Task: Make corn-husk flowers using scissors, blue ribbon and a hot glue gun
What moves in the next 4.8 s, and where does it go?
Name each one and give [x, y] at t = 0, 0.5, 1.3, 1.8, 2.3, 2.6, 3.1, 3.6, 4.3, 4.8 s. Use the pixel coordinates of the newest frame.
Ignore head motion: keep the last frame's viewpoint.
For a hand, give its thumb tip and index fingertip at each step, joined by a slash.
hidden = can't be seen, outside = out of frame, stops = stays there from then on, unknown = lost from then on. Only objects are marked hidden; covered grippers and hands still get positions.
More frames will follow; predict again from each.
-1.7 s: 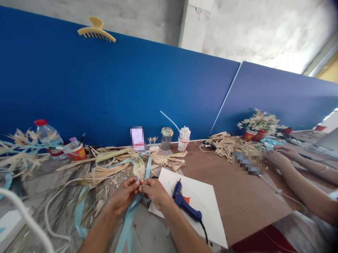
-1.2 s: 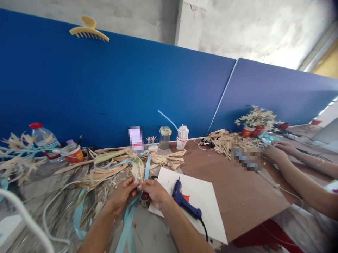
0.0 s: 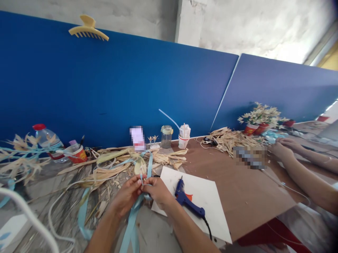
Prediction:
small corn-husk flower stem: [142, 179] [140, 182] [139, 181] [131, 177] [129, 175] [132, 176] [137, 178] [139, 180] [130, 175] [132, 177]
left hand: [145, 180]/[145, 179] [145, 181]/[140, 183] [145, 180]/[142, 183] [137, 174]/[135, 179] [135, 173]/[131, 177] [139, 175]/[135, 180] [144, 179]/[142, 181] [145, 180]/[142, 183] [136, 175]/[133, 180] [138, 177]/[134, 182]
right hand: [140, 188]/[143, 190] [137, 189]/[143, 189] [140, 189]/[144, 189] [154, 175]/[153, 171] [150, 174]/[148, 173] [155, 172]/[151, 169] [146, 180]/[138, 176] [145, 185]/[140, 184] [156, 170]/[155, 165] [155, 167]/[155, 162]

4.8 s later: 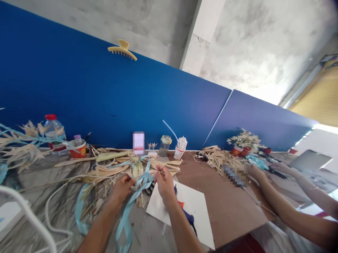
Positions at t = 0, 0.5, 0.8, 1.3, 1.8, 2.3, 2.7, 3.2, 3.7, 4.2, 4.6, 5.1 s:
blue hot glue gun: [185, 214] [174, 204] [173, 204] [187, 195] [155, 195] [153, 195] [153, 195] [152, 195] [152, 195] [153, 196] [153, 196] [159, 194]
right hand: [156, 170]/[155, 167] [182, 213]/[180, 201] [181, 213]/[176, 203] [184, 201]/[178, 197] [152, 202]/[150, 202] [150, 203]/[149, 204] [151, 202]/[150, 204] [149, 202]/[149, 206] [149, 201]/[151, 208] [149, 202]/[152, 210] [150, 202]/[153, 210] [158, 201]/[156, 203]

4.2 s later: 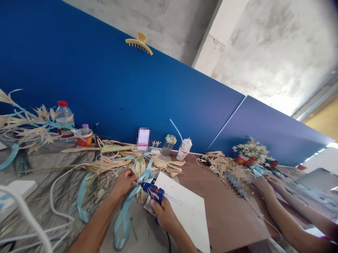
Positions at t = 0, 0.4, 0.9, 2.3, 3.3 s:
blue hot glue gun: [155, 193] [155, 193] [161, 192] [184, 198] [184, 198]
right hand: [150, 199]/[152, 207] [151, 199]/[153, 207] [158, 198]/[156, 200] [144, 183]/[142, 187] [143, 183]/[141, 184]

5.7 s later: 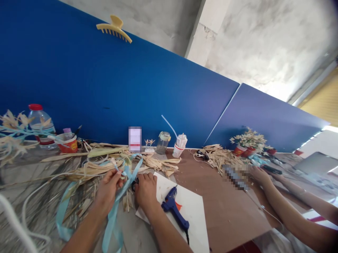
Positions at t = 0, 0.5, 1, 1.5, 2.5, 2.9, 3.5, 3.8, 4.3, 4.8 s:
black-handled scissors: [135, 185] [135, 185] [143, 180] [147, 176] [136, 191] [135, 190] [131, 192] [131, 192] [129, 193] [129, 195]
long light-blue ribbon: [115, 209] [102, 223] [102, 222] [104, 220] [103, 217] [103, 219] stops
small corn-husk flower stem: [116, 167] [118, 168] [115, 167] [118, 168] [116, 167] [116, 167] [114, 167] [114, 167] [112, 169] [109, 168]
left hand: [125, 171]/[122, 172] [126, 172]/[123, 172] [122, 171]/[118, 171] [125, 173]/[122, 173] [122, 171]/[118, 171] [123, 171]/[120, 173] [121, 170]/[118, 173] [121, 169]/[118, 173] [118, 171]/[115, 174] [114, 169]/[112, 170]
right hand: [137, 185]/[137, 179] [135, 187]/[139, 183] [146, 181]/[146, 179] [145, 181]/[144, 174] [138, 195]/[135, 196] [134, 195]/[132, 196] [129, 196]/[128, 197] [127, 197]/[127, 198] [129, 196]/[126, 198] [134, 197]/[127, 201]

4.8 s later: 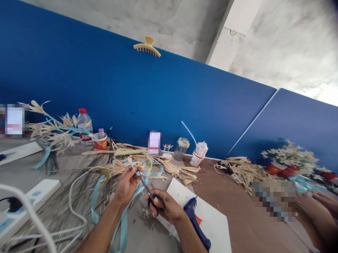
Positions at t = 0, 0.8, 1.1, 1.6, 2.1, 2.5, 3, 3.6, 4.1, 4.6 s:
long light-blue ribbon: [125, 214] [125, 214] [125, 216] [126, 216] [126, 218] [127, 219] [127, 218] [128, 219] stops
left hand: [137, 169]/[135, 169] [138, 168]/[135, 168] [138, 168]/[135, 168] [138, 168]/[138, 170] [137, 168]/[137, 171] [139, 170]/[137, 171] [141, 170]/[139, 168] [141, 170]/[139, 172] stops

